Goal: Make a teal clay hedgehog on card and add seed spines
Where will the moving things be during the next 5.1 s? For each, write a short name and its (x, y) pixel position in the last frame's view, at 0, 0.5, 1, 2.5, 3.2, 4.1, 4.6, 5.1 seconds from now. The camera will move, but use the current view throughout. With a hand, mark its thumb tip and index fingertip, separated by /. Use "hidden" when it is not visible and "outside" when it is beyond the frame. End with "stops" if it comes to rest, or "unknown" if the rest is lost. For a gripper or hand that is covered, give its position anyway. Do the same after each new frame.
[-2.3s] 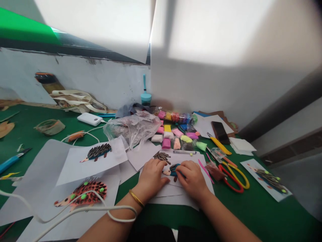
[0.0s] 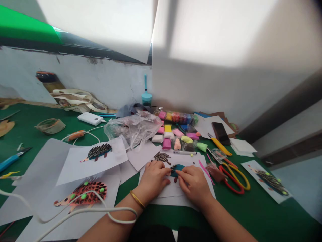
left hand: (167, 182)/(170, 173) (168, 182)/(171, 174) (168, 182)/(170, 174) (168, 182)/(173, 170) (168, 181)/(172, 172) (165, 171)/(166, 166) (155, 160)/(156, 164) (157, 162)/(157, 164)
right hand: (180, 176)/(176, 173) (180, 176)/(174, 173) (180, 176)/(175, 173) (180, 176)/(174, 171) (181, 176)/(176, 171) (185, 172)/(179, 168) (195, 162)/(190, 161) (195, 162)/(189, 161)

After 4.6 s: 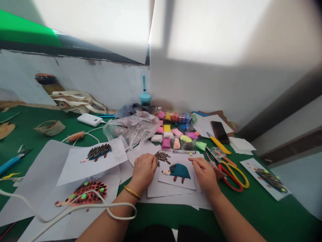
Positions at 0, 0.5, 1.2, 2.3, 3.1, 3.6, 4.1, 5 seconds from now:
dark sunflower seed: hidden (156, 161) (168, 166) (174, 172) (173, 172) hidden hidden hidden
left hand: (155, 159)/(155, 163) (156, 162)/(156, 163) (166, 167)/(167, 167) (170, 182)/(170, 162) (170, 182)/(168, 170) (171, 181)/(172, 175) stops
right hand: (194, 161)/(189, 160) (193, 161)/(188, 160) (184, 170)/(181, 167) (178, 172)/(176, 174) (177, 173)/(177, 176) (181, 178)/(177, 176) (181, 179)/(175, 175) (181, 178)/(175, 173)

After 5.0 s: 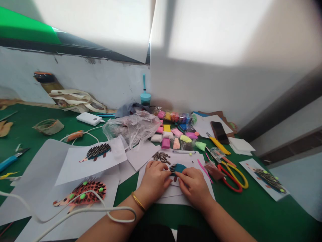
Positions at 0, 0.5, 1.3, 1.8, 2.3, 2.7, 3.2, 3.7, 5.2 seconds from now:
dark sunflower seed: hidden hidden hidden hidden hidden (165, 159) (174, 174) (175, 174) hidden
left hand: (171, 180)/(171, 177) (172, 180)/(173, 177) (172, 180)/(173, 176) (165, 168)/(168, 165) (161, 165)/(162, 165) (163, 163)/(167, 160) (170, 175)/(175, 162) (168, 180)/(170, 162) (167, 182)/(171, 176)

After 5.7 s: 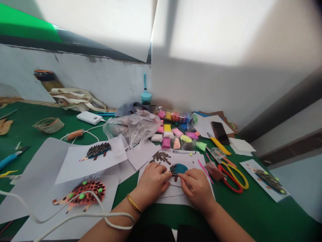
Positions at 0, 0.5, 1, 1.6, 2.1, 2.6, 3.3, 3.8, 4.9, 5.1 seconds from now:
left hand: (168, 183)/(171, 177) (168, 183)/(171, 176) (169, 183)/(172, 177) (170, 185)/(172, 175) (169, 184)/(172, 175) (167, 164)/(170, 164) (174, 166)/(177, 164) (174, 167)/(176, 167) (172, 182)/(172, 160) (172, 182)/(173, 160)
right hand: (182, 178)/(177, 176) (182, 179)/(176, 176) (182, 178)/(176, 175) (181, 178)/(176, 176) (182, 178)/(176, 175) (186, 174)/(180, 170) (182, 173)/(179, 166) (178, 167)/(177, 168) stops

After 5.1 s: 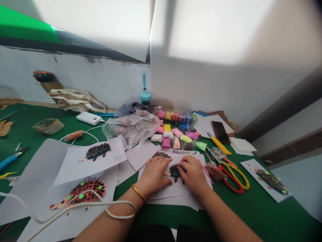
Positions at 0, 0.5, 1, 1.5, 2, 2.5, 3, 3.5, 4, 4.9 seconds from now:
left hand: (171, 182)/(172, 160) (171, 182)/(173, 160) (172, 183)/(172, 161) (172, 183)/(172, 161) (172, 182)/(172, 161) (172, 183)/(172, 161) (171, 183)/(172, 161) (172, 182)/(172, 161) (172, 183)/(172, 164) (172, 183)/(175, 167)

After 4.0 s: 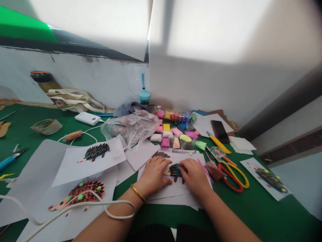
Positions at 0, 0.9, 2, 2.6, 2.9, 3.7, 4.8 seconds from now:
card with teal clay hedgehog: (175, 172) (175, 172) (177, 172) (179, 173) (179, 173) (179, 175) (179, 185)
left hand: (171, 183)/(172, 163) (171, 183)/(175, 166) (170, 180)/(172, 160) (162, 162)/(166, 157) (164, 162)/(165, 162) (162, 159)/(162, 159) (166, 208)/(173, 202)
right hand: (181, 167)/(179, 167) (178, 166)/(177, 168) (182, 163)/(179, 164) (189, 160)/(184, 156) (189, 160)/(184, 156) (191, 163)/(185, 159) (189, 202)/(182, 199)

